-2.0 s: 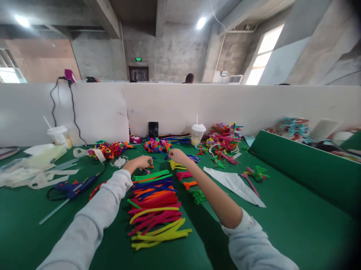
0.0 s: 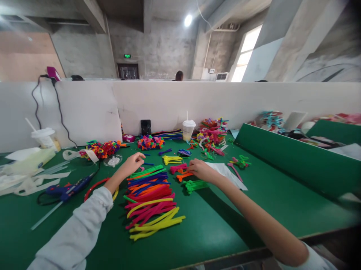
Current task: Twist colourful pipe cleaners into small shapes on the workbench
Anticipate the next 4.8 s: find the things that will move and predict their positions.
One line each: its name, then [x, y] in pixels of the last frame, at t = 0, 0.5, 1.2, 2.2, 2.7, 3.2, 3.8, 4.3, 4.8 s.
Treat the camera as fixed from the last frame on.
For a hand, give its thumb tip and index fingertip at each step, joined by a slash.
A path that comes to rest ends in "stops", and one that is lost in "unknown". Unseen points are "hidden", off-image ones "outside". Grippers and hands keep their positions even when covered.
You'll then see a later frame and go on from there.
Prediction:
left hand: [144, 161]/[145, 160] [144, 163]/[145, 161] [141, 169]/[147, 160] [142, 167]/[146, 165] [150, 190]/[152, 171] [141, 173]/[147, 165] [151, 186]/[149, 167] [144, 179]/[149, 169] [156, 193]/[151, 174]
right hand: [190, 171]/[186, 173] [189, 170]/[187, 173] [173, 165]/[171, 169] [177, 163]/[175, 167] [176, 164]/[175, 168] [176, 165]/[175, 168] [176, 164]/[175, 168] [177, 165]/[176, 168] [192, 169]/[189, 170]

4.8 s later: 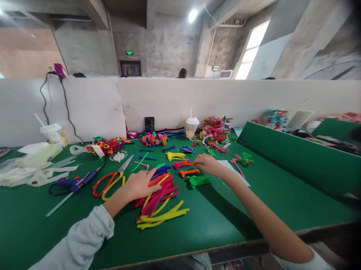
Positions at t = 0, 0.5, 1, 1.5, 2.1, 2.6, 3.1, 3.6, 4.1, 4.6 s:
bunch of colourful pipe cleaners: [158, 195] [158, 195] [158, 194] [159, 195] [160, 193] [155, 190] [152, 192] stops
left hand: [161, 187]/[156, 169] [160, 185]/[156, 169] [156, 177]/[156, 167] [160, 206]/[158, 172] [152, 204]/[163, 183] [158, 195]/[155, 177] [156, 197]/[152, 183] [156, 195]/[148, 187] [156, 195]/[149, 188] [148, 185]/[148, 182]
right hand: [196, 164]/[192, 166] [193, 170]/[189, 171] [197, 162]/[190, 161] [178, 165]/[172, 168] [165, 182]/[159, 178] [157, 196]/[153, 178] [152, 185]/[154, 181] [151, 185]/[154, 186] [152, 184]/[154, 187] [157, 179]/[154, 179]

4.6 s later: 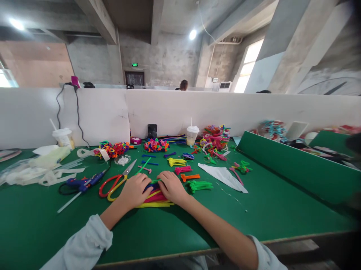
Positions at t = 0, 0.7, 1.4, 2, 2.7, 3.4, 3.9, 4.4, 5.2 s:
short green twisted pipe cleaner: [144, 165] [144, 165] [144, 165] [144, 165] [149, 161] [150, 153] hidden hidden hidden
short pink twisted pipe cleaner: [145, 169] [145, 169] [145, 169] [145, 169] [145, 169] [145, 169] [145, 169] [145, 165] [152, 165]
left hand: [152, 186]/[151, 184] [149, 183]/[148, 185] [146, 177]/[147, 176] [143, 173]/[141, 179] [136, 167]/[136, 169] [139, 173]/[137, 177] [140, 172]/[137, 176] [139, 173]/[137, 176] [136, 170]/[136, 174]
right hand: [159, 181]/[157, 181] [158, 184]/[153, 181] [161, 175]/[160, 177] [163, 174]/[160, 176] [159, 163]/[159, 163] [155, 153]/[154, 154] [154, 154]/[154, 154] [149, 168]/[145, 167] [153, 163]/[155, 165]

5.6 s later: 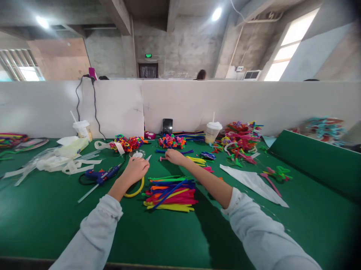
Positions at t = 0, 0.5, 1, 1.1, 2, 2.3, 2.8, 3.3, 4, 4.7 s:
blue pipe cleaner: [167, 194] [167, 194] [167, 194] [167, 194] [169, 179] [168, 167] [163, 162] [165, 165] [165, 167] [166, 173]
left hand: [148, 164]/[148, 168] [147, 164]/[147, 167] [162, 177]/[159, 177] [168, 193]/[161, 187] [163, 188]/[160, 191] [164, 170]/[162, 172] [162, 161]/[159, 164] [166, 168]/[164, 171] [170, 171]/[167, 173] [167, 171]/[165, 175]
right hand: [166, 157]/[167, 158] [166, 157]/[166, 158] [164, 154]/[163, 155] [164, 160]/[163, 162] [176, 178]/[177, 181] [175, 168]/[176, 172] [167, 167]/[169, 173] [168, 170]/[168, 173] [167, 172]/[167, 176] [169, 174]/[168, 179]

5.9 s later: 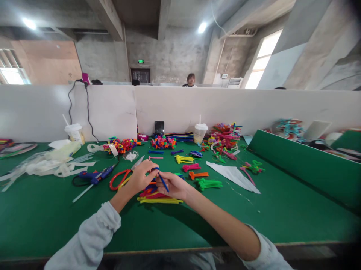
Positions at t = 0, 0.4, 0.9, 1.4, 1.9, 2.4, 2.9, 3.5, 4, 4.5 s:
blue pipe cleaner: [159, 175] [158, 170] [160, 171] [159, 170] [160, 168] [160, 168] [161, 170] [162, 171] [161, 169] [159, 164]
left hand: [157, 170]/[159, 172] [160, 169]/[160, 172] [158, 168]/[159, 170] [158, 169]/[157, 174] [157, 166]/[158, 167] [158, 167]/[157, 165] [159, 170]/[160, 171] [158, 170]/[159, 169] [158, 167]/[156, 164] [155, 161]/[153, 160]
right hand: [159, 173]/[160, 177] [162, 171]/[163, 175] [161, 170]/[160, 174] [161, 172]/[161, 176] [164, 171]/[163, 174] [162, 167]/[163, 171] [163, 166]/[164, 170] [163, 167]/[164, 170] [162, 165]/[164, 170] [164, 167]/[166, 173]

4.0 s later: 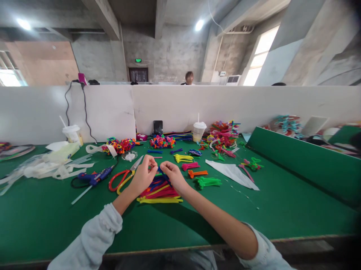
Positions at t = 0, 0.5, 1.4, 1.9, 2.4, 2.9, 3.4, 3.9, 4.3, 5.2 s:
blue pipe cleaner: [159, 169] [158, 164] [155, 151] stops
blue pipe cleaner: hidden hidden hidden hidden [161, 178] [153, 178] [156, 165] [157, 158] [157, 161] [156, 167]
left hand: [156, 167]/[154, 164] [153, 161]/[151, 159] [148, 148]/[148, 146] [147, 146]/[147, 146] [155, 176]/[150, 178] [147, 178]/[147, 181] [151, 169]/[151, 171] [155, 157]/[152, 159] [158, 161]/[154, 162] [158, 165]/[157, 171]
right hand: [161, 165]/[162, 170] [163, 167]/[164, 173] [178, 164]/[177, 169] [176, 166]/[176, 171] [172, 170]/[171, 174] [160, 177]/[157, 179] [162, 163]/[161, 167] [160, 161]/[161, 166] [159, 163]/[160, 168] [160, 168]/[162, 173]

